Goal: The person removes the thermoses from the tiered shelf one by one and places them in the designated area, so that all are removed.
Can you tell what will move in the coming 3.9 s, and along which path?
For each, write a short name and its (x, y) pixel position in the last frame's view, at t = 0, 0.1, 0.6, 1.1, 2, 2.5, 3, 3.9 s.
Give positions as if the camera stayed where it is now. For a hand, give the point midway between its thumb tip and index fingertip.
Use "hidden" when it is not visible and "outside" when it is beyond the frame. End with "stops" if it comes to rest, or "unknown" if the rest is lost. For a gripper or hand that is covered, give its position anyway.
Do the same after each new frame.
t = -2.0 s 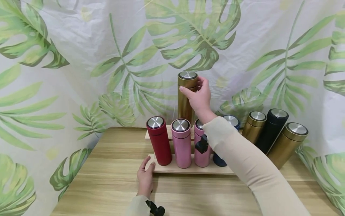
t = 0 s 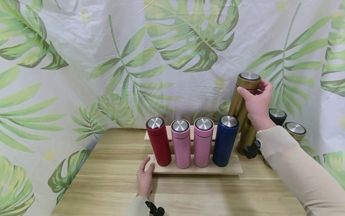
gold thermos: (241, 102) (244, 103) (258, 115) (266, 128) (264, 145) stops
right hand: (241, 83) (244, 84) (261, 95) (268, 109) (265, 130) (263, 133) (262, 134) (268, 118)

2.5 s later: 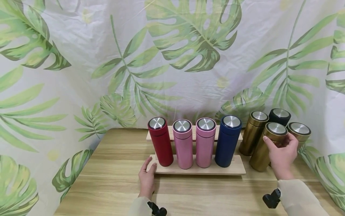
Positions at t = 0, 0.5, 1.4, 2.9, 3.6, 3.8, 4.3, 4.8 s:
red thermos: (161, 142) (161, 142) (161, 142) (161, 142) (161, 141) (161, 141) (162, 141) (153, 138)
left hand: (147, 158) (148, 159) (148, 159) (144, 124) (152, 125) (153, 126) (153, 127) (145, 122)
right hand: (266, 134) (265, 134) (271, 118) (233, 155) (229, 162) stops

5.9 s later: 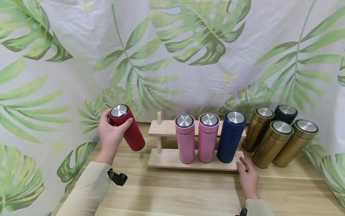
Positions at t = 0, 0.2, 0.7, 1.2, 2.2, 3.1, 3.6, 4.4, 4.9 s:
red thermos: (129, 128) (132, 127) (137, 127) (139, 127) (139, 126) stops
left hand: (118, 113) (120, 113) (125, 114) (128, 115) (128, 112) (139, 99) (160, 111) (178, 123) (180, 126)

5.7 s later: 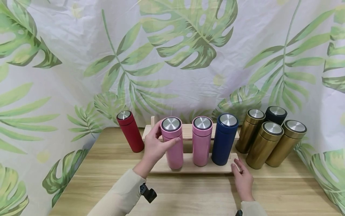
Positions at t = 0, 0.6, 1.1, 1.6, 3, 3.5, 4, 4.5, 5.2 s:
pink thermos: (173, 143) (157, 140) (140, 139) (122, 141) (110, 144) (110, 142) stops
left hand: (167, 129) (148, 124) (129, 123) (110, 125) (98, 131) (98, 129) (99, 127) (98, 124) (93, 123)

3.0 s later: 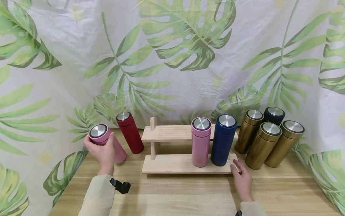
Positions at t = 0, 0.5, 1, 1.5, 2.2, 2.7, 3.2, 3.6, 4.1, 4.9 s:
left hand: (97, 132) (98, 130) (98, 128) (98, 125) (93, 124) (92, 109) (122, 106) (146, 114) (176, 126) (192, 128)

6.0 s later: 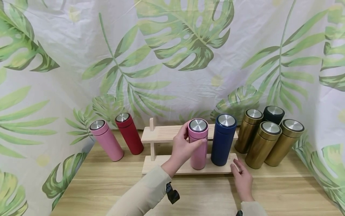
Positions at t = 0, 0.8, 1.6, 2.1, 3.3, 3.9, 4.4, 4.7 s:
pink thermos: (198, 145) (176, 145) (137, 147) (126, 150) stops
left hand: (193, 130) (169, 131) (126, 132) (113, 136) (112, 139) (113, 137) (111, 130) (120, 127)

